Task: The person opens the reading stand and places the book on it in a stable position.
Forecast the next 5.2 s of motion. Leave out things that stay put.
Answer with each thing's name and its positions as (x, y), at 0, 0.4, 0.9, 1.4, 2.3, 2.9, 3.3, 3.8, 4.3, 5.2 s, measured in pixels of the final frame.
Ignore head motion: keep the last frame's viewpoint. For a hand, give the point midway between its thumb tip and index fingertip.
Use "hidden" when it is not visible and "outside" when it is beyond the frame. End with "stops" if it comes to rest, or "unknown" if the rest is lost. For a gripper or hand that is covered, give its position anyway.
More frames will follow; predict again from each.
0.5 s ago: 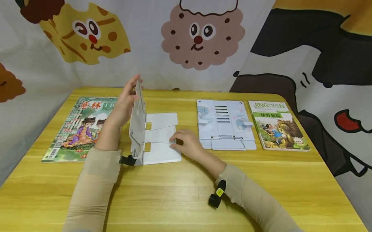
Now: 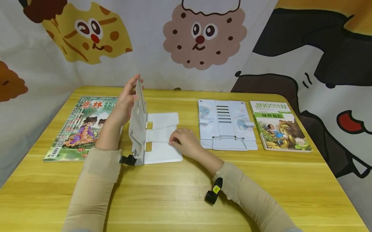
white reading stand with space cartoons: (144, 129) (144, 129) (145, 130) (148, 130) (158, 130) (160, 129) (161, 127) (160, 127) (160, 127) (158, 118)
left hand: (139, 85) (139, 85) (141, 85) (153, 87) (175, 93) (177, 94) (174, 90) (172, 88) (173, 90) (146, 83)
right hand: (170, 143) (171, 142) (172, 142) (173, 142) (173, 142) (176, 136) (184, 133) (171, 141) (169, 140) (189, 107)

